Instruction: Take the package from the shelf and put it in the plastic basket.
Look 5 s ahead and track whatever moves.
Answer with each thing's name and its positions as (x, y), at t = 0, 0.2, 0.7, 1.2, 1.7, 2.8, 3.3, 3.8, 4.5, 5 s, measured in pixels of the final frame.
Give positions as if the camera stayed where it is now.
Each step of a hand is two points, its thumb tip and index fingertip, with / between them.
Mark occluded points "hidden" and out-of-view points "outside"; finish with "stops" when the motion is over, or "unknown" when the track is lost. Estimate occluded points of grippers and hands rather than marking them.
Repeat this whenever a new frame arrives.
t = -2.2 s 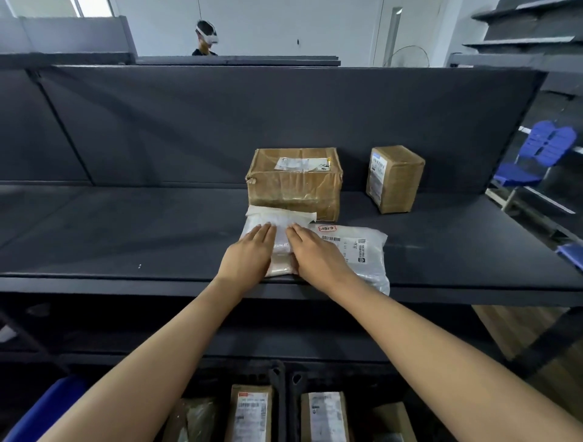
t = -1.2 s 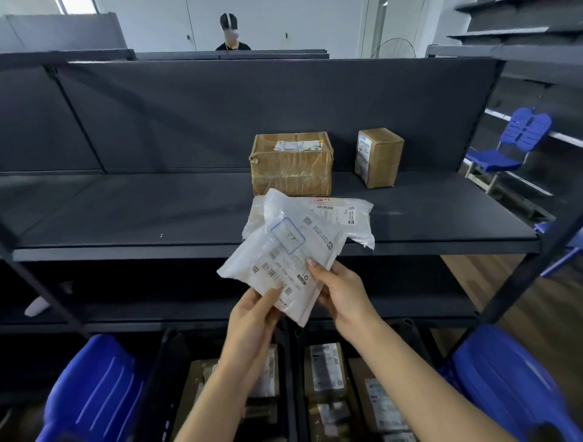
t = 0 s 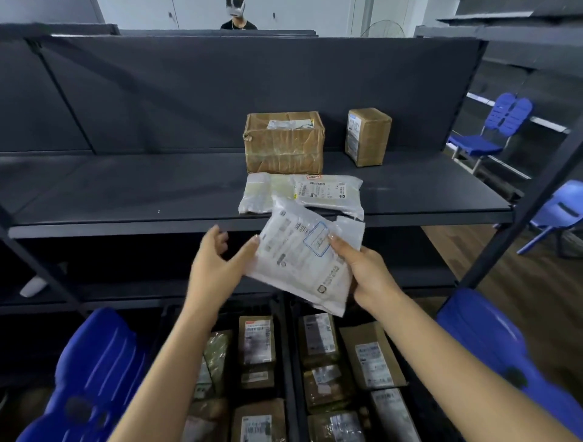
small white mailer with blue stamp: (303, 255) (295, 265) (302, 283) (322, 314) (360, 370) (366, 358) (362, 351) stops
left hand: (257, 236)/(221, 224) (300, 282)/(292, 276) (299, 297)/(294, 287) (303, 307)/(303, 309) (339, 358)/(336, 358) (353, 358)/(349, 358) (363, 351)/(362, 344) (362, 374)/(358, 341) (368, 367)/(365, 341) (367, 349)/(362, 324)
right hand: (325, 240)/(322, 242) (321, 259)/(317, 259) (324, 273)/(319, 274) (343, 304)/(341, 304) (390, 356)/(389, 359) (385, 343)/(392, 341) (375, 348)/(386, 336) (378, 380)/(377, 347) (385, 365)/(377, 354) (386, 372)/(379, 341)

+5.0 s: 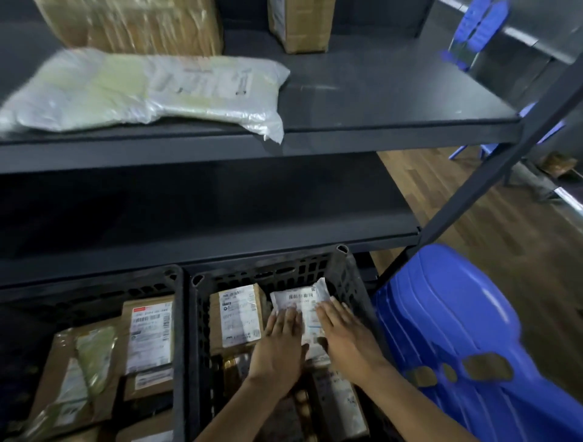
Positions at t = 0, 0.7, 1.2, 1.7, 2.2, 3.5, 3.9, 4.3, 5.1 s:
long white mailer with red stamp: (146, 91) (146, 91) (166, 92) (177, 100) (90, 45) (85, 348) (59, 417) outside outside
left hand: (301, 334)/(295, 299) (102, 155)/(78, 82) (119, 119)/(81, 53) (103, 125)/(95, 83) outside outside outside outside outside
right hand: (327, 354)/(321, 313) (254, 128)/(255, 76) (208, 117)/(212, 52) (243, 108)/(220, 78) (229, 82)/(209, 42) (197, 344)/(190, 337) (160, 410)/(158, 407) outside outside

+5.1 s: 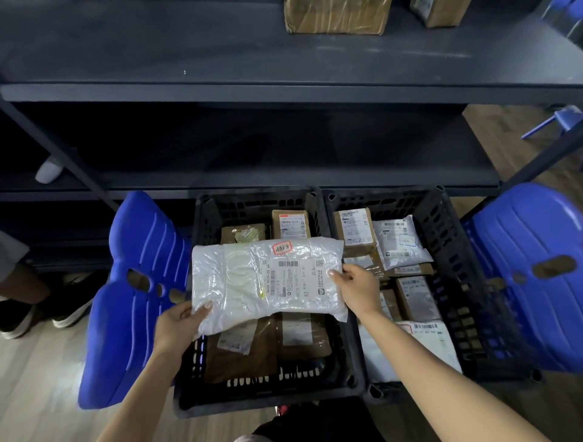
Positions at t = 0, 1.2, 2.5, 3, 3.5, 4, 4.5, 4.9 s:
long white mailer with red stamp: (268, 283) (265, 228) (264, 252) (265, 257) (262, 255) (263, 246) (268, 235) (268, 235)
left hand: (210, 301)/(203, 304) (218, 229)/(214, 236) (249, 229)/(238, 211) (245, 235)/(225, 218) (247, 227)/(229, 220) (258, 240)/(242, 218) (309, 126)/(295, 88) (345, 32)/outside
right hand: (330, 271)/(333, 278) (325, 209)/(332, 202) (306, 229)/(303, 206) (280, 230)/(289, 209) (280, 228)/(289, 207) (282, 237)/(287, 214) (341, 132)/(346, 99) (390, 24)/outside

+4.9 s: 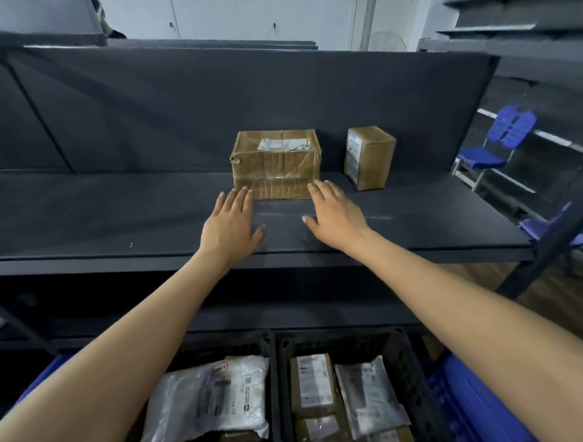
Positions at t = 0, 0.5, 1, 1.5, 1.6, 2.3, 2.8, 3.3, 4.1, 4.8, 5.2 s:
large taped cardboard box: (276, 164) (278, 162) (277, 161) (290, 167) (292, 177) (284, 250) (291, 265) (292, 276) (391, 440) outside outside
left hand: (263, 221)/(247, 186) (254, 165)/(251, 134) (260, 169)/(254, 149) (263, 170)/(244, 144) (253, 161)/(230, 137) (257, 224)/(251, 244) (248, 259)/(244, 289) (253, 280)/(256, 295) (340, 438)/outside outside outside
right hand: (303, 212)/(313, 178) (306, 171)/(310, 141) (306, 168)/(302, 147) (331, 177)/(324, 158) (340, 186)/(331, 165) (357, 219)/(351, 174) (317, 278)/(316, 271) (324, 283)/(319, 283) (420, 441)/(419, 440) outside outside

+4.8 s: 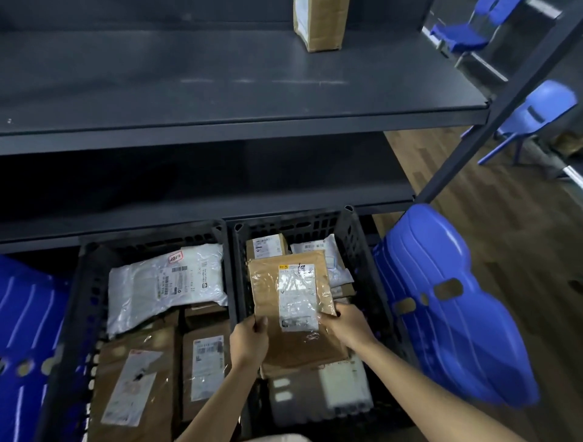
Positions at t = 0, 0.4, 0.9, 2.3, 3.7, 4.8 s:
large taped cardboard box: (296, 311) (296, 329) (286, 307) (286, 306) (286, 315) (286, 315)
left hand: (261, 318)/(264, 335) (263, 341)/(268, 354) (252, 321)/(259, 327) (271, 316)/(258, 294) (286, 215)/(265, 163) outside
right hand: (313, 313)/(316, 315) (316, 328)/(321, 334) (304, 309)/(307, 312) (306, 310)/(312, 277) (308, 209)/(308, 171) outside

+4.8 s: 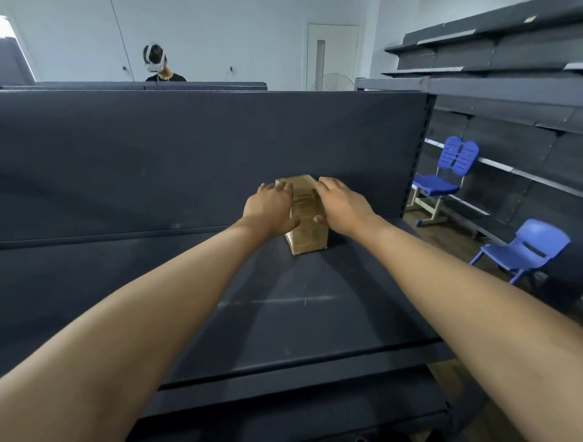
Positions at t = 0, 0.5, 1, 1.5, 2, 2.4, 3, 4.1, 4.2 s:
small cardboard box: (304, 215) (300, 213) (299, 213) (294, 243) (255, 339) (213, 346) outside hidden hidden
left hand: (295, 214)/(287, 188) (299, 210)/(293, 189) (293, 213)/(295, 198) (275, 251)/(262, 178) (248, 327)/(268, 244) (227, 308)/(231, 244) (129, 362)/(138, 346) unknown
right hand: (316, 216)/(317, 176) (305, 218)/(303, 188) (311, 210)/(299, 188) (318, 239)/(299, 213) (308, 304)/(286, 262) (290, 312)/(275, 242) outside outside outside

